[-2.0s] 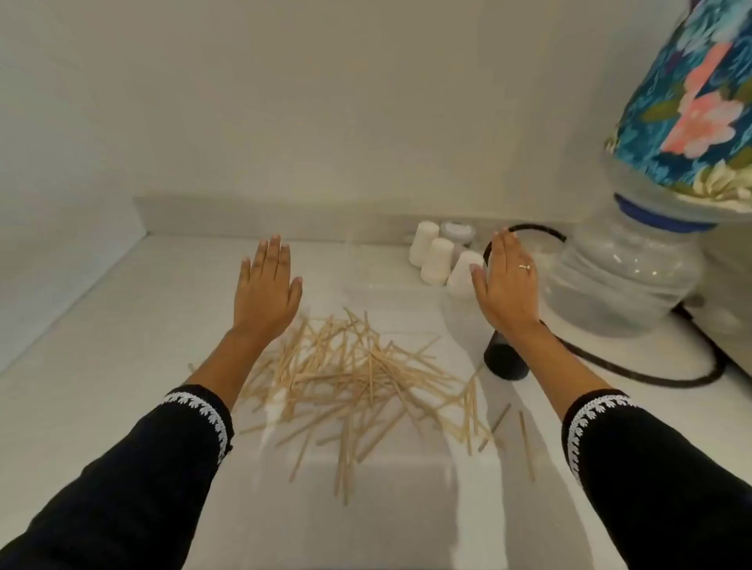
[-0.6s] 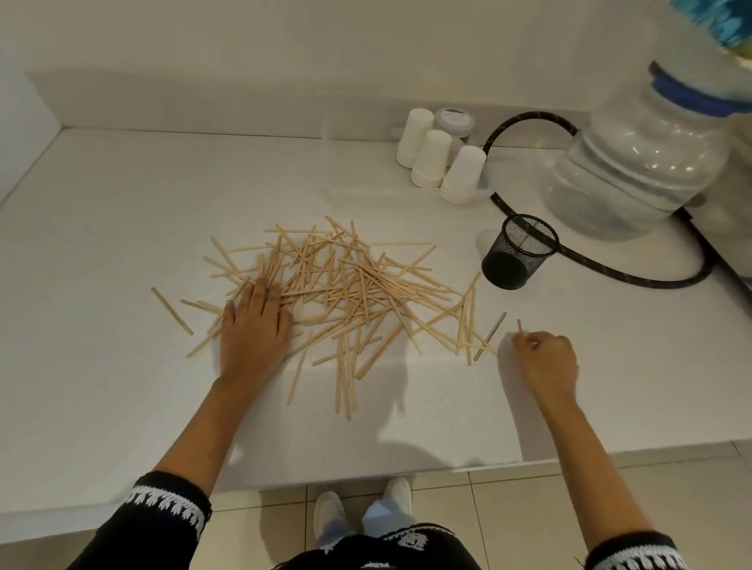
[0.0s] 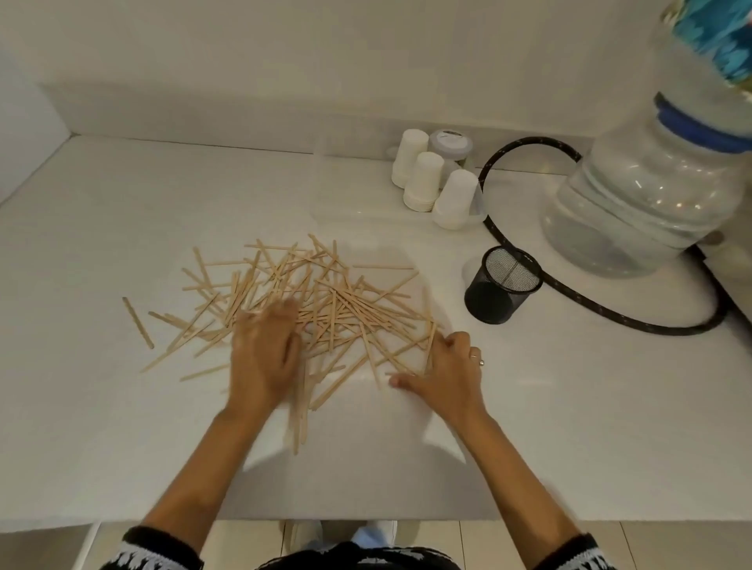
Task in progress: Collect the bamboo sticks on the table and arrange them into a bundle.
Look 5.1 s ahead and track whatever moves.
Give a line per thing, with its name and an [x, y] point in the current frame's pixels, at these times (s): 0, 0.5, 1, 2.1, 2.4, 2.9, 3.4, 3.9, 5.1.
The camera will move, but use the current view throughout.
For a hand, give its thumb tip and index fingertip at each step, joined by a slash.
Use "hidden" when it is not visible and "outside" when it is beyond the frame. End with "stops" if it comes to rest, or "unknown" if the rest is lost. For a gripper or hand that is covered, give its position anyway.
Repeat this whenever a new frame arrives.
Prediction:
bundle of bamboo sticks: [425, 341] [412, 340] [415, 337] [439, 342] [413, 328] [385, 325] [387, 300] [366, 347] [359, 362]
left hand: [291, 327]/[299, 303] [378, 336]/[368, 307] [376, 333]/[368, 304] [376, 302]/[359, 283] [418, 282]/[378, 265] [371, 293]/[392, 304] [403, 270]/[393, 299] [367, 295]/[360, 317] [364, 321]/[378, 328]
right hand: [386, 374]/[430, 347] [437, 347]/[430, 340] [438, 349]/[434, 343] [433, 337]/[426, 337] [416, 326]/[406, 328] [398, 320]/[390, 307] [401, 319]/[382, 314] [432, 322]/[429, 303] [408, 365]/[407, 351]

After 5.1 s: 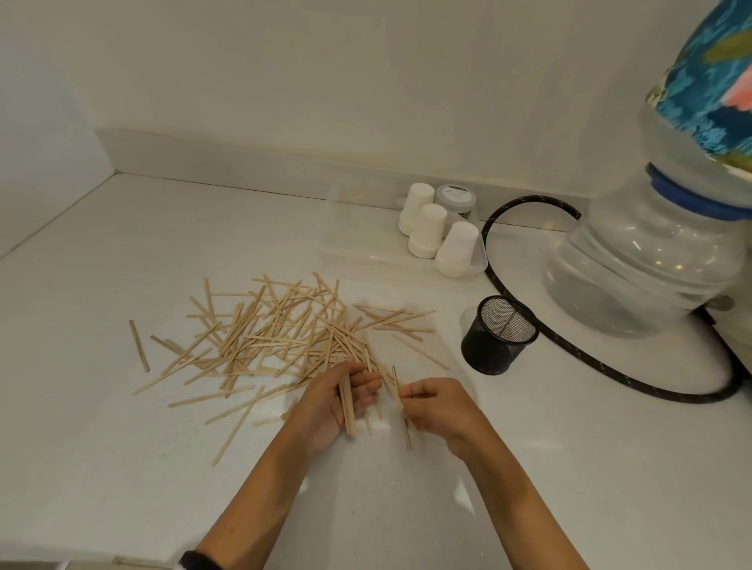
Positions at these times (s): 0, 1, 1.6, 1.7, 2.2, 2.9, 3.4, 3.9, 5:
bundle of bamboo sticks: [347, 403] [348, 405] [349, 406] [349, 406] [363, 378] [365, 385] [358, 330] [344, 370] [343, 380]
left hand: [356, 361]/[370, 369] [354, 364]/[366, 369] [351, 361]/[367, 369] [351, 361]/[367, 369] [349, 327]/[377, 347] [343, 339]/[365, 349] [356, 291]/[367, 326] [328, 315]/[334, 347] [324, 324]/[334, 349]
right hand: [396, 410]/[396, 395] [415, 335]/[389, 306] [409, 335]/[404, 338] [410, 342]/[406, 348] [376, 375]/[371, 367] [385, 352]/[379, 351] [383, 379]/[359, 378] [371, 369]/[356, 376] [361, 367]/[355, 379]

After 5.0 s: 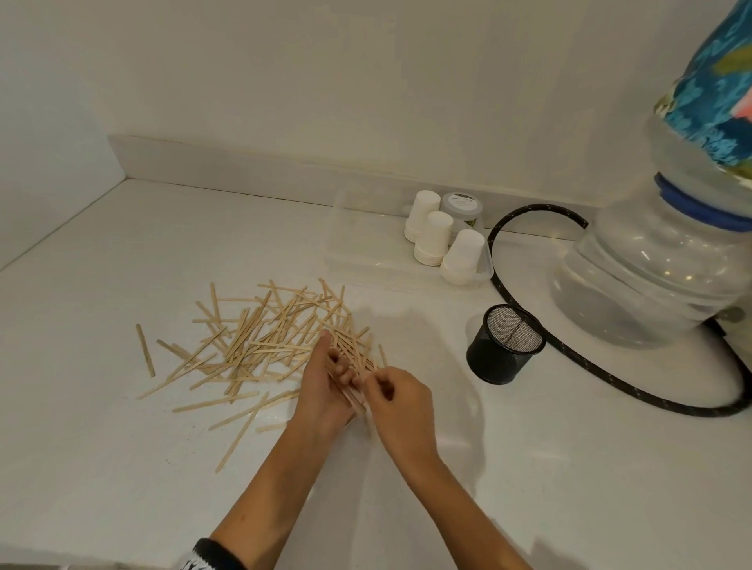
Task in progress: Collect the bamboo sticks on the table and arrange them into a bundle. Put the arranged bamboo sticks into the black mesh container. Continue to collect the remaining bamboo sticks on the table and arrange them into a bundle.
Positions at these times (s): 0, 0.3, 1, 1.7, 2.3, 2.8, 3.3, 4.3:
bundle of bamboo sticks: [348, 388] [361, 380] [463, 393] [458, 415] [452, 394] [518, 319] [511, 336] [501, 340]
left hand: [330, 330]/[339, 356] [327, 319]/[336, 355] [403, 388]/[397, 349] [385, 386]/[380, 353] [443, 396]/[442, 419] [425, 382]/[417, 356] [398, 390]/[394, 360] [293, 361]/[295, 335]
right hand: [366, 375]/[360, 387] [385, 395]/[369, 392] [490, 335]/[490, 373] [475, 360]/[448, 401] [449, 371]/[446, 383] [550, 304]/[542, 296] [516, 328]/[506, 323] [359, 392]/[395, 368]

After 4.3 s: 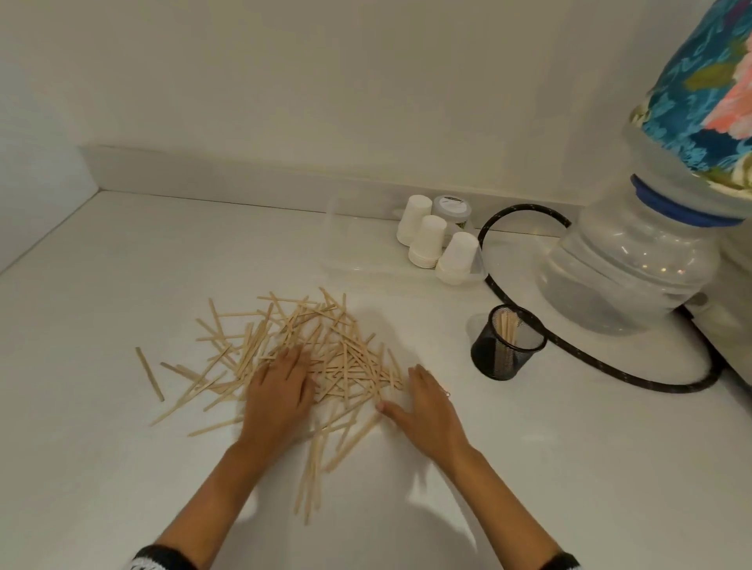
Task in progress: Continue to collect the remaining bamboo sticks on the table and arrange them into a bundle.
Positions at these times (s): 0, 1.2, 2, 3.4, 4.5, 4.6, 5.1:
bundle of bamboo sticks: hidden [388, 350] [355, 349] [302, 304] [298, 364] [305, 368] [318, 377]
left hand: [311, 374]/[306, 346] [292, 378]/[295, 349] [356, 313]/[320, 278] [305, 265]/[311, 295] [244, 291]/[261, 338] [243, 301]/[261, 351] [256, 323]/[273, 362]
right hand: [378, 399]/[406, 372] [388, 363]/[388, 354] [340, 342]/[339, 339] [326, 347]/[306, 341] [306, 368]/[298, 356] [315, 369]/[314, 357] [329, 371]/[315, 374]

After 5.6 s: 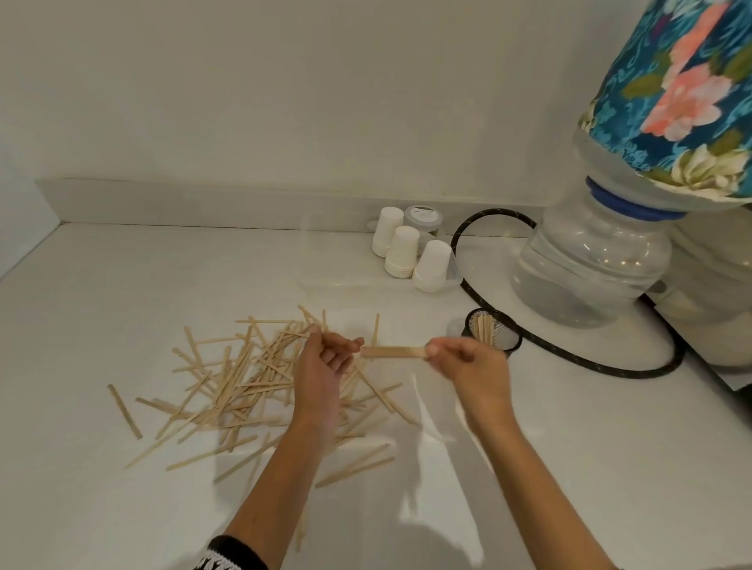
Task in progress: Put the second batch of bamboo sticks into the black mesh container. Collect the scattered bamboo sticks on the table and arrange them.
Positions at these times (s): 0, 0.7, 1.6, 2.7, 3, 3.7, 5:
bundle of bamboo sticks: [397, 351] [485, 337] stops
bundle of bamboo sticks: hidden hidden hidden [316, 397] [310, 397] [305, 376] [382, 303]
left hand: [321, 328]/[346, 346] [390, 389]/[384, 367] [287, 398]/[285, 371] [247, 416]/[258, 393] [246, 416]/[256, 391] [242, 414]/[243, 383] [239, 412]/[245, 385]
right hand: [428, 350]/[426, 345] [487, 324]/[476, 325] [365, 450]/[390, 381] [329, 418]/[324, 382] [341, 407]/[335, 391] [331, 382]/[331, 378] [358, 294]/[366, 323]

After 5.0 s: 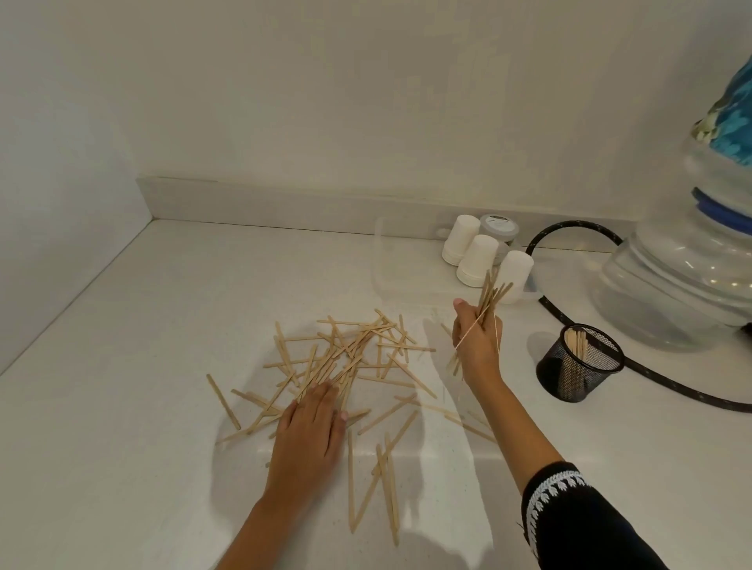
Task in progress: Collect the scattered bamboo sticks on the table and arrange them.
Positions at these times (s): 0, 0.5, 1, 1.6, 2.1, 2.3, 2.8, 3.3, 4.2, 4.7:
bundle of bamboo sticks: [482, 313] [465, 332] [473, 321] [479, 343] [462, 349] [458, 348] [470, 332] [466, 338] [454, 334] [454, 338]
left hand: [340, 412]/[337, 386] [342, 412]/[340, 387] [342, 412]/[339, 389] [404, 400]/[403, 399] [409, 385]/[405, 364] [417, 389]/[429, 385] [377, 398]/[375, 372] [375, 390]/[375, 371] stops
right hand: [455, 302]/[464, 331] [448, 317]/[455, 350] [454, 299]/[462, 333] [471, 316]/[475, 345] [455, 317]/[462, 345] [449, 315]/[454, 346] [442, 314]/[457, 348] [450, 305]/[455, 342] [438, 305]/[450, 337] [440, 310]/[448, 344]

